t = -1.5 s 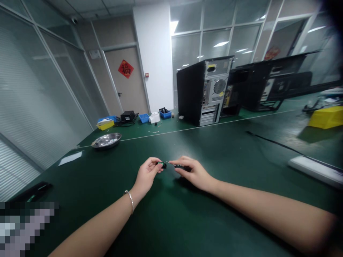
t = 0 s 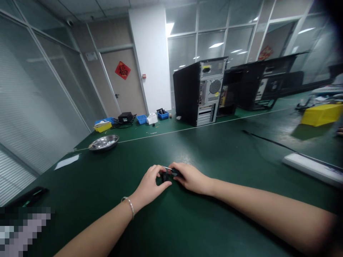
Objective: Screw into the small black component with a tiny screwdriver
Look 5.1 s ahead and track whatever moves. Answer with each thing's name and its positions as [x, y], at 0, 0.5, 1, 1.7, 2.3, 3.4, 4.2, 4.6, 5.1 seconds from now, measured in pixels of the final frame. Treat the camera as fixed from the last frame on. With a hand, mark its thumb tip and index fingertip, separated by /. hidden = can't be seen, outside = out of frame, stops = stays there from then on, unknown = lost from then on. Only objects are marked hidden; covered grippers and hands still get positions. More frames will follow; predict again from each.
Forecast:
small black component: [162, 176] [164, 169] [167, 174] [168, 174] [167, 172] [162, 168] [161, 170] [161, 169] [158, 166]
left hand: [170, 182]/[168, 174] [168, 175]/[165, 164] [174, 183]/[170, 170] [173, 183]/[170, 171] [172, 176]/[169, 171] [161, 165]/[164, 164] [166, 171]/[166, 167] [166, 170]/[166, 166] [161, 166]/[158, 161]
right hand: [177, 178]/[170, 174] [174, 182]/[171, 170] [170, 179]/[169, 166] [172, 179]/[168, 168] [171, 181]/[166, 171] [173, 170]/[165, 168] stops

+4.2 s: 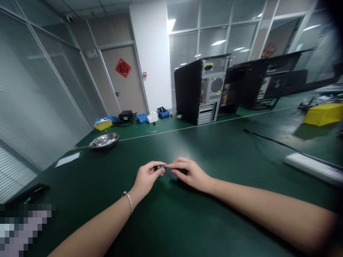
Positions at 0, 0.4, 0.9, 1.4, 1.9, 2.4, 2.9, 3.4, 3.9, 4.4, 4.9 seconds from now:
small black component: [160, 168] [161, 168] [157, 164] [161, 165] [160, 167] [160, 165] [163, 170] [163, 174] [163, 177] [168, 180] [167, 179]
left hand: [166, 169]/[166, 165] [166, 169]/[165, 164] [161, 165]/[158, 159] [162, 166]/[166, 162] [164, 167]/[167, 165] [163, 165]/[161, 162] [164, 167]/[163, 165] [166, 171]/[172, 173] [174, 185]/[169, 174] [177, 183]/[175, 175] [168, 184]/[173, 178]
right hand: [173, 171]/[165, 167] [173, 171]/[164, 167] [173, 170]/[165, 166] [173, 168]/[165, 164] [173, 170]/[165, 166] [172, 169]/[165, 165] [173, 167]/[166, 164] [173, 168]/[166, 165] [174, 179]/[170, 172] [177, 182]/[172, 173] [176, 181]/[173, 173]

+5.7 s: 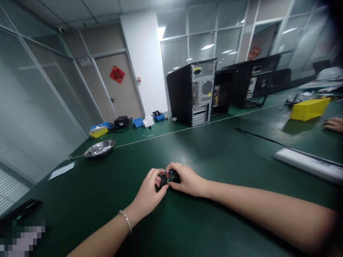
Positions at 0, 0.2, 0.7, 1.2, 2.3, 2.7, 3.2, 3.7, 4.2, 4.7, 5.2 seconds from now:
tiny black-handled screwdriver: [173, 173] [175, 167] [173, 171] [173, 172] [174, 171] [175, 168] [173, 172] stops
small black component: [163, 180] [162, 174] [164, 176] [164, 177] [162, 175] [159, 173] [158, 173] [158, 174] [159, 177] [160, 176] [154, 170]
tiny green insert: [168, 180] [168, 172] [166, 176] [166, 178] hidden hidden hidden [158, 175] [159, 177] [160, 176] hidden
left hand: [166, 184]/[168, 174] [166, 179]/[164, 169] [170, 184]/[165, 173] [170, 185]/[164, 174] [167, 178]/[166, 171] [159, 172]/[162, 167] [161, 173]/[164, 169] [161, 176]/[163, 171] [163, 179]/[165, 174] [164, 178]/[166, 172] [160, 173]/[156, 168]
right hand: [171, 184]/[168, 174] [171, 177]/[170, 169] [169, 181]/[167, 173] [170, 182]/[166, 174] [169, 180]/[165, 173] [171, 169]/[168, 169] [168, 173]/[166, 174] stops

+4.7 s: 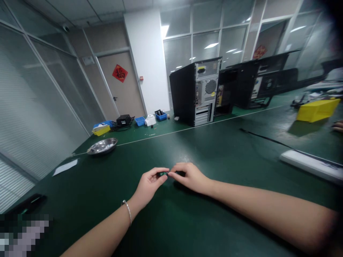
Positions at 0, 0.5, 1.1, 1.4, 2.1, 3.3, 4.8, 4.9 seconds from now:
small black component: [163, 174] [157, 168] [162, 169] [162, 170] [163, 172] [164, 170] [164, 174] [164, 174]
left hand: [167, 176]/[169, 171] [163, 171]/[159, 167] [165, 174]/[166, 170] [163, 172]/[166, 167] [165, 174]/[167, 170] [164, 173]/[166, 168] [169, 178]/[162, 173] [169, 178]/[162, 173]

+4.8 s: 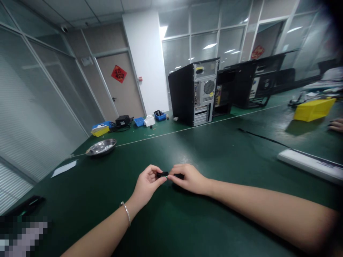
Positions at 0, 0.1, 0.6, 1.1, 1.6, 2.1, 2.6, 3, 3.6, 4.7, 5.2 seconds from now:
small black component: [162, 174] [162, 174] [162, 174] [155, 168] [160, 168] [163, 171] [164, 174] [159, 172] [164, 180] [164, 179] [160, 171]
left hand: [167, 178]/[161, 174] [167, 179]/[161, 174] [166, 177]/[161, 172] [158, 168]/[155, 163] [159, 171]/[160, 162] [162, 173]/[167, 167] [163, 175]/[167, 170] [159, 171]/[164, 169] [166, 180]/[172, 177] [167, 183]/[170, 177] [158, 168]/[163, 168]
right hand: [168, 177]/[169, 182] [168, 177]/[169, 182] [168, 177]/[169, 182] [170, 171]/[170, 175] [170, 172]/[169, 177] [170, 172]/[170, 176] [169, 173]/[169, 178] [171, 169]/[171, 174] [171, 169]/[170, 175] [175, 176]/[172, 176] [174, 179]/[171, 175]

